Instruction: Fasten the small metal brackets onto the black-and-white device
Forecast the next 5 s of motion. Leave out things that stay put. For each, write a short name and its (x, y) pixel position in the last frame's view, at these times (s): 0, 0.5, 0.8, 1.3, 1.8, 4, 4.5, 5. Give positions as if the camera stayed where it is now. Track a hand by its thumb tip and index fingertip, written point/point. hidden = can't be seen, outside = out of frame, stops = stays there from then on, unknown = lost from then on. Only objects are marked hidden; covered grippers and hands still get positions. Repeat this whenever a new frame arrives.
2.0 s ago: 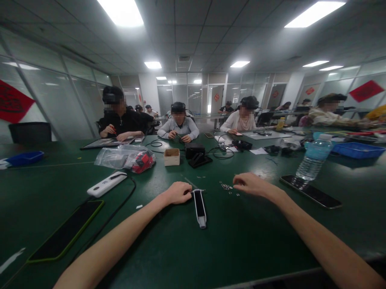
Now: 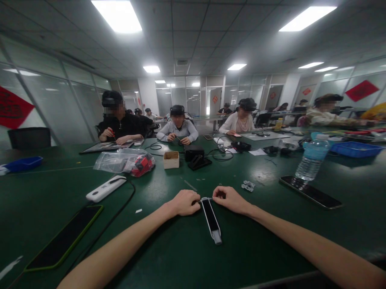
right hand: (214, 198)/(214, 199) (213, 200)/(213, 199) (213, 199)/(213, 198) (214, 200)/(211, 199) (214, 200)/(212, 199) (320, 166)/(322, 175) unknown

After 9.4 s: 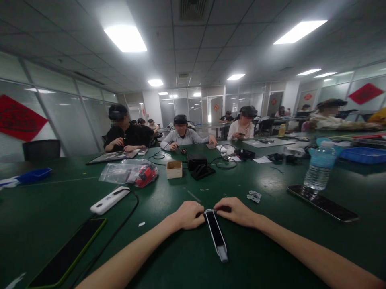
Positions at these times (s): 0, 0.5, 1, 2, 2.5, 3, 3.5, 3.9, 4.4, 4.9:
right hand: (218, 213)/(214, 212) (217, 214)/(213, 211) (215, 214)/(213, 211) (216, 214)/(214, 211) (238, 189)/(235, 188) (235, 202)/(232, 200) (236, 201)/(232, 200) (236, 201)/(234, 202) (235, 204)/(236, 204) (232, 205)/(230, 204)

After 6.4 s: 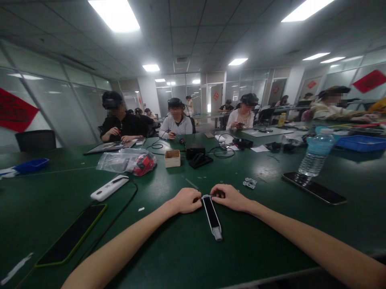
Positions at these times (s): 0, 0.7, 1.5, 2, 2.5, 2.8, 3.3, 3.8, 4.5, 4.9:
right hand: (212, 198)/(211, 196) (211, 196)/(211, 198) (212, 194)/(213, 198) (220, 183)/(218, 185) (232, 186)/(231, 186) (233, 188)/(233, 189) (227, 184)/(223, 182) (217, 194)/(212, 194) (215, 197)/(212, 196) (214, 199)/(211, 195)

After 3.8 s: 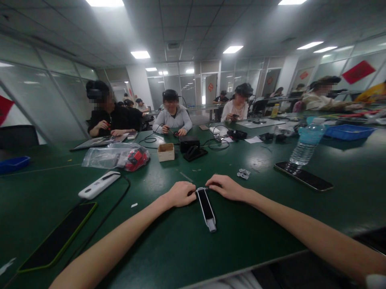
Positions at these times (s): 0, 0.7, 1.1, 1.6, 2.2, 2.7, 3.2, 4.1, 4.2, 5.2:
right hand: (211, 187)/(206, 187) (209, 190)/(206, 189) (208, 191)/(205, 188) (208, 192)/(206, 188) (207, 191)/(206, 189) (208, 191)/(206, 190) (216, 180)/(213, 180) (223, 180)/(223, 181) (220, 180)/(221, 182) (209, 189)/(209, 189)

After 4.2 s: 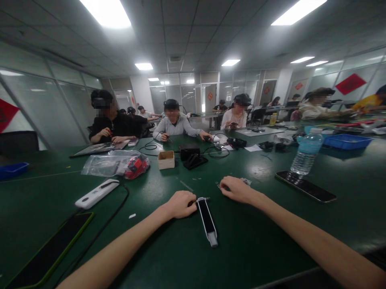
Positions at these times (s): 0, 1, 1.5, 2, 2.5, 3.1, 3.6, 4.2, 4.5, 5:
right hand: (222, 189)/(222, 191) (210, 199)/(210, 199) (212, 200)/(210, 199) (209, 200)/(207, 199) (209, 201)/(206, 199) (207, 200)/(205, 199) (221, 180)/(218, 181) (226, 186)/(224, 186) (222, 187)/(218, 187) (223, 180)/(221, 182)

